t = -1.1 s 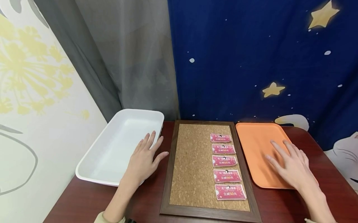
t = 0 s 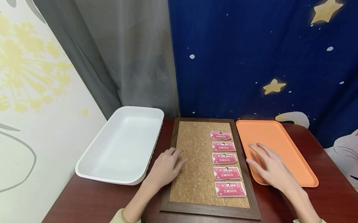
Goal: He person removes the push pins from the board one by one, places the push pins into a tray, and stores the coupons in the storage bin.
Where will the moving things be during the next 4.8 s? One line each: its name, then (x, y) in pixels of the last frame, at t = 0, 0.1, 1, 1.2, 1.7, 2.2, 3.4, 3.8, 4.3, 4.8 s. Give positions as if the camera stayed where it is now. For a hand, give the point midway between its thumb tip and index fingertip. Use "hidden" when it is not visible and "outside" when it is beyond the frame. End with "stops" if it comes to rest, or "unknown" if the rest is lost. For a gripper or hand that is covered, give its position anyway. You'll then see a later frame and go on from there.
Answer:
pink coupon: (230, 189) (230, 189) (230, 189) (230, 189) (230, 189) (230, 190) (230, 190) (230, 190) (229, 189) (221, 184)
metal push pin: (229, 184) (229, 184) (229, 184) (229, 184) (229, 184) (229, 184) (228, 184) (228, 183) (230, 181) (234, 174)
left hand: (181, 156) (184, 157) (204, 177) (207, 180) (212, 185) (213, 186) (212, 186) (211, 186) (211, 186) (206, 179)
right hand: (245, 153) (244, 154) (229, 169) (229, 176) (227, 185) (227, 185) (226, 185) (227, 186) (229, 184) (233, 176)

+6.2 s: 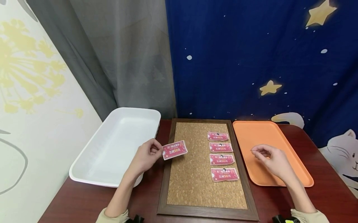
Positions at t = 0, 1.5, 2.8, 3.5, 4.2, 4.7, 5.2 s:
pink coupon: (175, 150) (128, 147) (129, 151) stops
metal push pin: (252, 151) (267, 151) (269, 153) stops
left hand: (158, 151) (113, 151) (109, 155) (118, 147) (139, 146) (159, 155) (177, 163)
right hand: (250, 152) (265, 150) (268, 152) (268, 148) (258, 145) (247, 145) (234, 152)

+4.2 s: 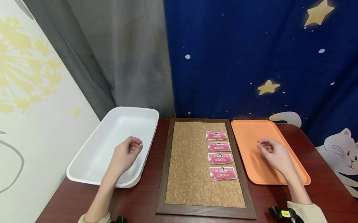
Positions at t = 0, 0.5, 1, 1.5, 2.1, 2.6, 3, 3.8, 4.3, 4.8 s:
left hand: (137, 145) (158, 154) (176, 162) (188, 168) (202, 172) (206, 172) stops
right hand: (256, 144) (245, 144) (232, 151) (224, 163) (222, 171) stops

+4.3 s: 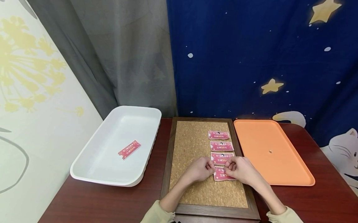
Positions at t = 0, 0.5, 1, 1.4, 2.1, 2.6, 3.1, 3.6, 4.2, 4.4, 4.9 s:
pink coupon: (226, 174) (226, 174) (226, 173) (226, 173) (216, 168) (207, 162) (187, 151) (168, 144) (149, 143) (142, 143) (128, 144)
metal push pin: (225, 167) (225, 167) (226, 167) (228, 166) (231, 161) (237, 154) (242, 151) (254, 146) (273, 144) (277, 145) (279, 151)
left hand: (210, 171) (210, 172) (210, 172) (209, 171) (202, 166) (192, 161) (172, 153) (153, 149) (134, 149) (127, 149) (113, 150)
right hand: (224, 170) (225, 170) (225, 170) (226, 169) (231, 162) (236, 155) (241, 152) (253, 147) (271, 145) (276, 146) (278, 150)

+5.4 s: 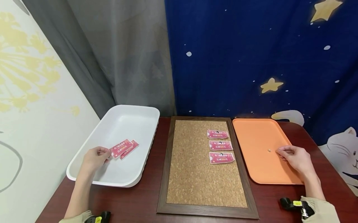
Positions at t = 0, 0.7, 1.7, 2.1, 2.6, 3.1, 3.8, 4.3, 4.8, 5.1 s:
left hand: (105, 154) (103, 154) (107, 145) (121, 144) (140, 146) (158, 148) (187, 156) (201, 159) (206, 158) (207, 158)
right hand: (276, 151) (277, 151) (274, 145) (265, 142) (249, 141) (237, 145) (224, 154) (221, 156) stops

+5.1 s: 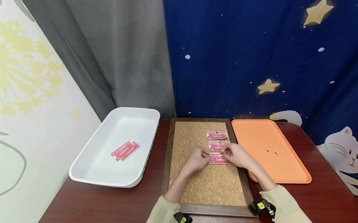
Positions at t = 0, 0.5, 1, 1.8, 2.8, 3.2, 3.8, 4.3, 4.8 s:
pink coupon: (221, 159) (221, 159) (221, 158) (221, 158) (215, 158) (206, 154) (186, 146) (163, 138) (144, 139)
metal push pin: (222, 154) (221, 154) (220, 153) (221, 154) (231, 150) (240, 148) (251, 145) (263, 145) (273, 149)
left hand: (207, 158) (207, 158) (207, 159) (207, 159) (200, 159) (191, 155) (172, 148) (147, 143) (129, 144)
right hand: (220, 155) (219, 155) (219, 156) (220, 156) (230, 152) (238, 148) (249, 146) (260, 146) (272, 150)

